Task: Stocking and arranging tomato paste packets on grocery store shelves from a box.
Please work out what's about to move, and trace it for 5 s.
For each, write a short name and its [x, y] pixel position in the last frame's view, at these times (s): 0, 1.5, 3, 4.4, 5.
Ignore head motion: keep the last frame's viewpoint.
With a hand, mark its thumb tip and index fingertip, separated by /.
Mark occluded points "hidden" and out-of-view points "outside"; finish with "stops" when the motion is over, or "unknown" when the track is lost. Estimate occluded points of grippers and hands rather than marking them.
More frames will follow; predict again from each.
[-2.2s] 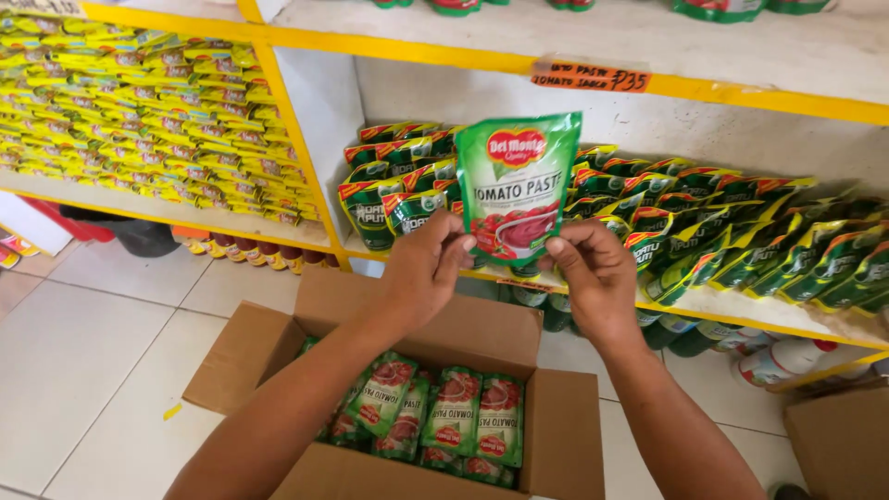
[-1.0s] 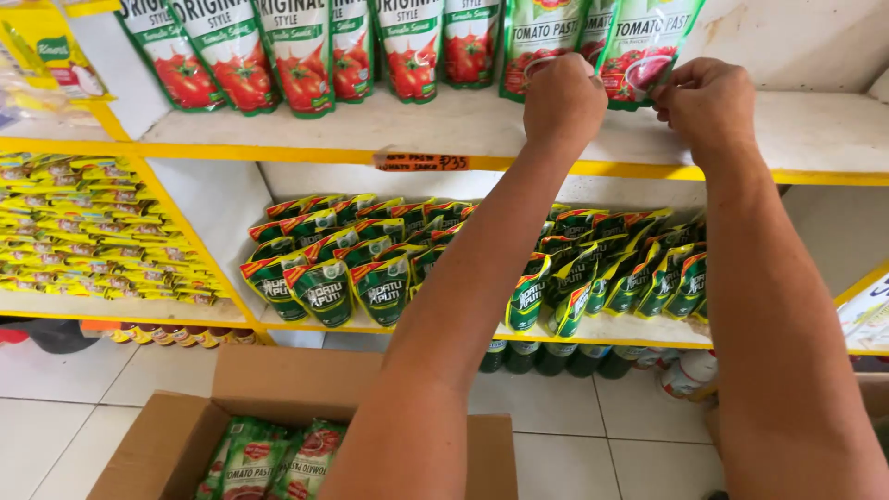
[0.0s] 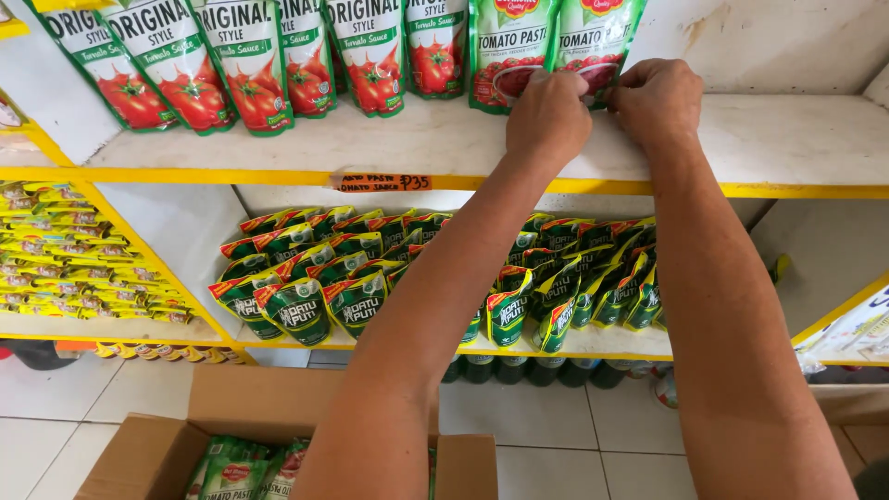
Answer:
open cardboard box: [271, 444] [271, 444] outside outside outside
green tomato paste packet: [594, 42] [512, 112] stops
left hand: [577, 99]/[584, 85] [483, 332]/[495, 322] [185, 424]/[179, 406] [268, 434]/[278, 398] [297, 423]/[310, 400]
right hand: [616, 91]/[619, 87] [545, 196]/[568, 189] [402, 456]/[403, 414] [532, 449]/[497, 414] [555, 437]/[532, 404]

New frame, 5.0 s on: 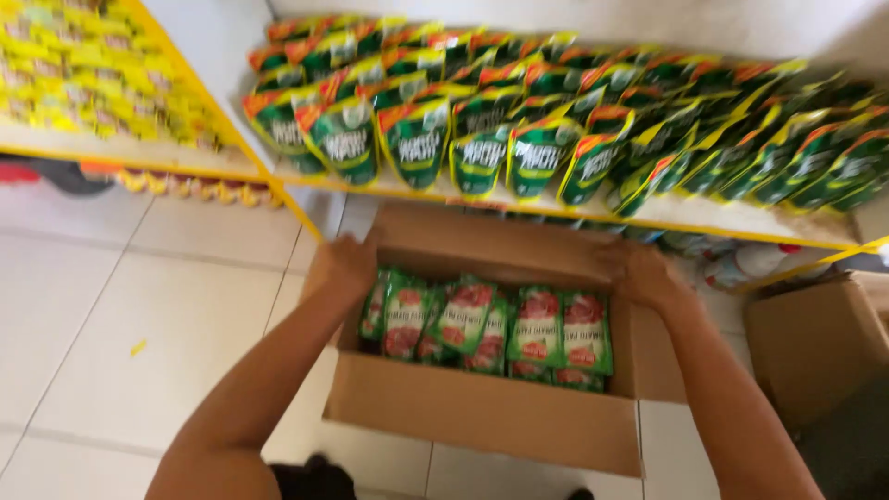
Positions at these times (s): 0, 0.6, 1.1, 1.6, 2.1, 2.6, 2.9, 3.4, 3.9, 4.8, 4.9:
green tomato paste packet: [463, 314] [463, 323] [482, 307] [481, 320] [481, 318] [503, 269] [550, 231] [661, 25] outside outside outside
left hand: [367, 251]/[375, 231] [423, 351]/[421, 347] [525, 382]/[525, 382] [504, 369]/[509, 367] [480, 364]/[486, 363] [478, 272]/[477, 262] [494, 233]/[484, 243] [522, 55]/[521, 56] outside outside outside
right hand: [618, 281]/[598, 250] [487, 314]/[474, 304] [509, 318]/[498, 283] [514, 313]/[511, 306] [505, 321]/[505, 320] [527, 268]/[525, 264] [568, 227]/[564, 223] [644, 84]/[643, 82] outside outside outside

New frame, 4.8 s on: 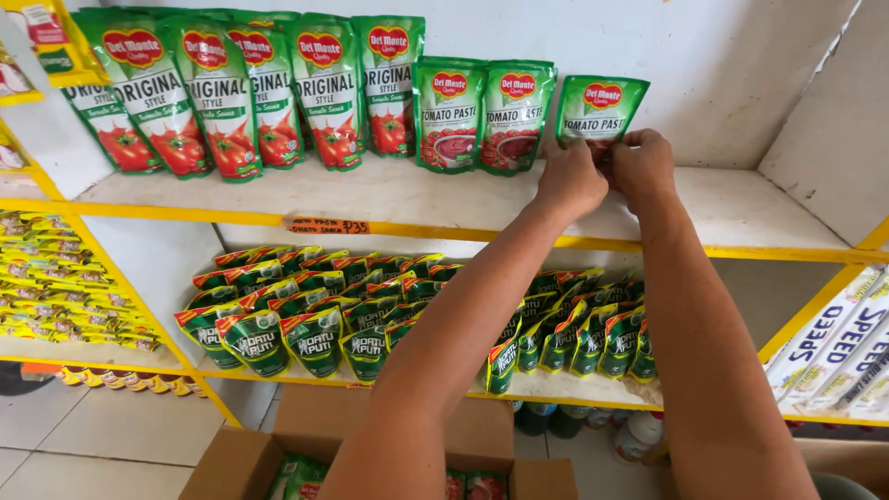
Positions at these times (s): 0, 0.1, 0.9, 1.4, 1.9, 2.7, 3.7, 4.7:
green tomato paste packet: [597, 121] [592, 120] [582, 105] [578, 100] [548, 158] stops
green tomato paste packet: outside outside outside outside outside outside outside [383, 460]
left hand: [594, 171]/[577, 140] [596, 174]/[574, 140] [588, 168]/[574, 135] [581, 169]/[575, 149] [586, 213]/[593, 177] outside outside outside/[339, 484]
right hand: [613, 144]/[617, 141] [602, 146]/[611, 144] [582, 152]/[582, 138] [578, 148]/[588, 135] [621, 149]/[621, 141] outside outside outside

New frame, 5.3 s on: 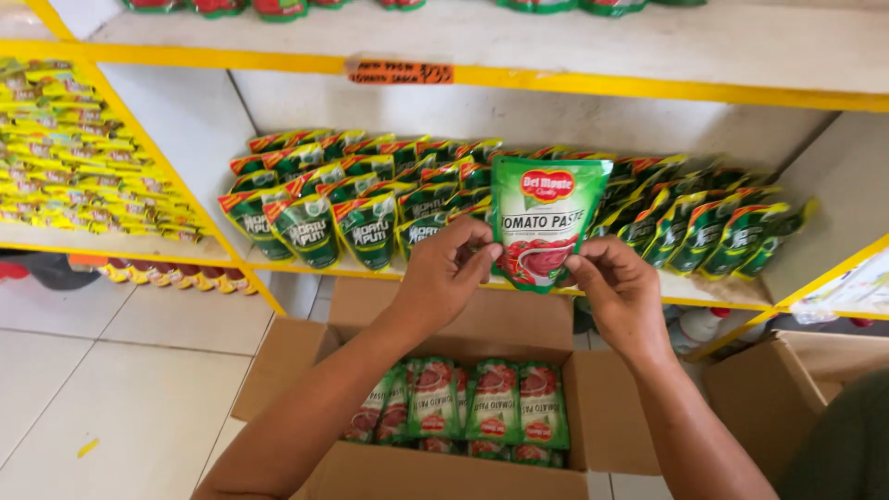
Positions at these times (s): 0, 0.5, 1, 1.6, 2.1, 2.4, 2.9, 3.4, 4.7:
green tomato paste packet: [543, 222] [759, 0] outside outside outside outside outside hidden hidden
left hand: [497, 252]/[488, 249] [668, 28]/[667, 12] [677, 14]/outside [663, 9]/outside [687, 20]/outside [685, 23]/[672, 5] [661, 123]/[678, 105] [513, 266]/[523, 260] [341, 339]/[324, 324]
right hand: [573, 262]/[573, 261] [770, 63]/[771, 67] [755, 22]/[767, 12] [697, 22]/outside [702, 29]/[728, 6] [710, 25]/[729, 10] [776, 7]/outside [530, 276]/[533, 265] [570, 353]/[584, 327]

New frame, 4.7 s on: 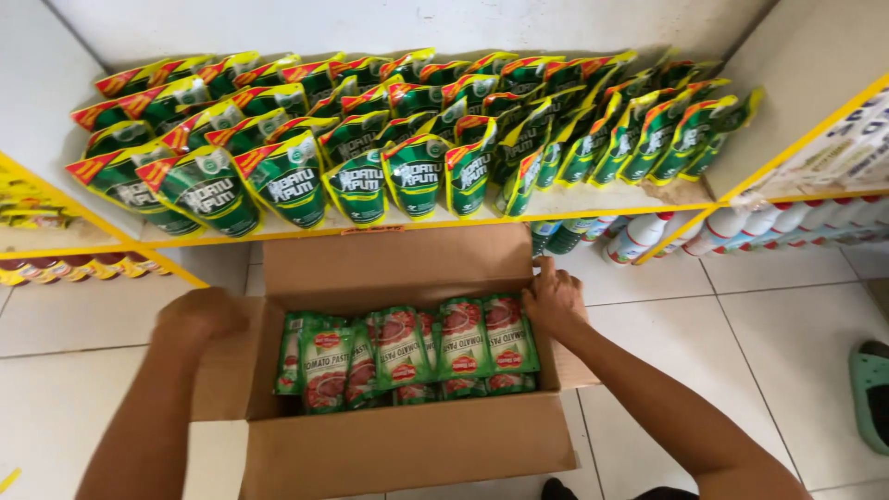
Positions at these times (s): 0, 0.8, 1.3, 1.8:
open cardboard box: [403, 361] [401, 364] [491, 379] [507, 370]
left hand: [270, 323]/[247, 308] [291, 310]/[273, 296] [370, 312]/[365, 311] [386, 313]/[379, 317]
right hand: [525, 291]/[537, 261] [512, 283]/[536, 294] [590, 281]/[607, 291] [597, 268]/[616, 284]

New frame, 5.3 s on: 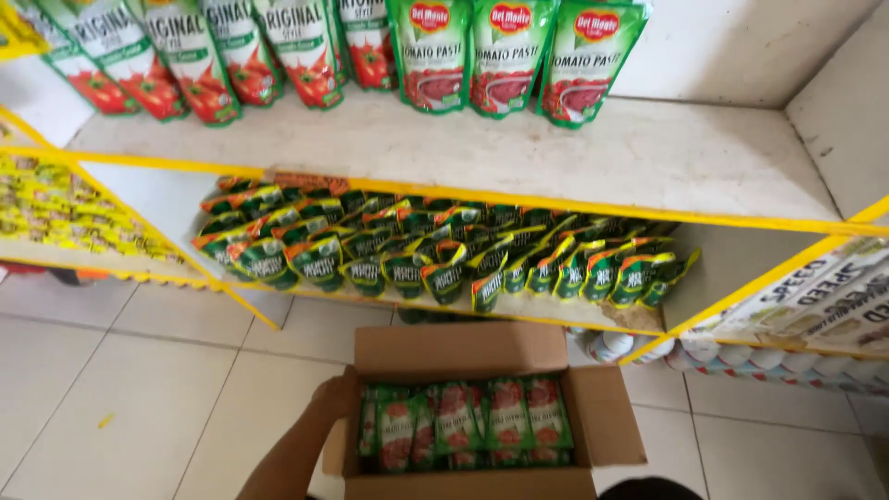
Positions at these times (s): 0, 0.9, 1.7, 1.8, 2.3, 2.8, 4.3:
green tomato paste packet: [507, 414] [507, 414] [507, 414] [507, 414] [507, 414] [520, 416] [523, 374]
left hand: [362, 386]/[351, 377] [362, 413]/[338, 401] [385, 394]/[365, 369] [390, 402]/[366, 372] [465, 451]/[462, 437] [477, 447]/[479, 434] [495, 373]/[486, 375]
right hand: [638, 485]/[646, 467] [546, 393]/[550, 363] [569, 413]/[573, 392] [566, 413]/[568, 398] [533, 440]/[531, 422] [505, 452]/[495, 417] [547, 379]/[543, 369]

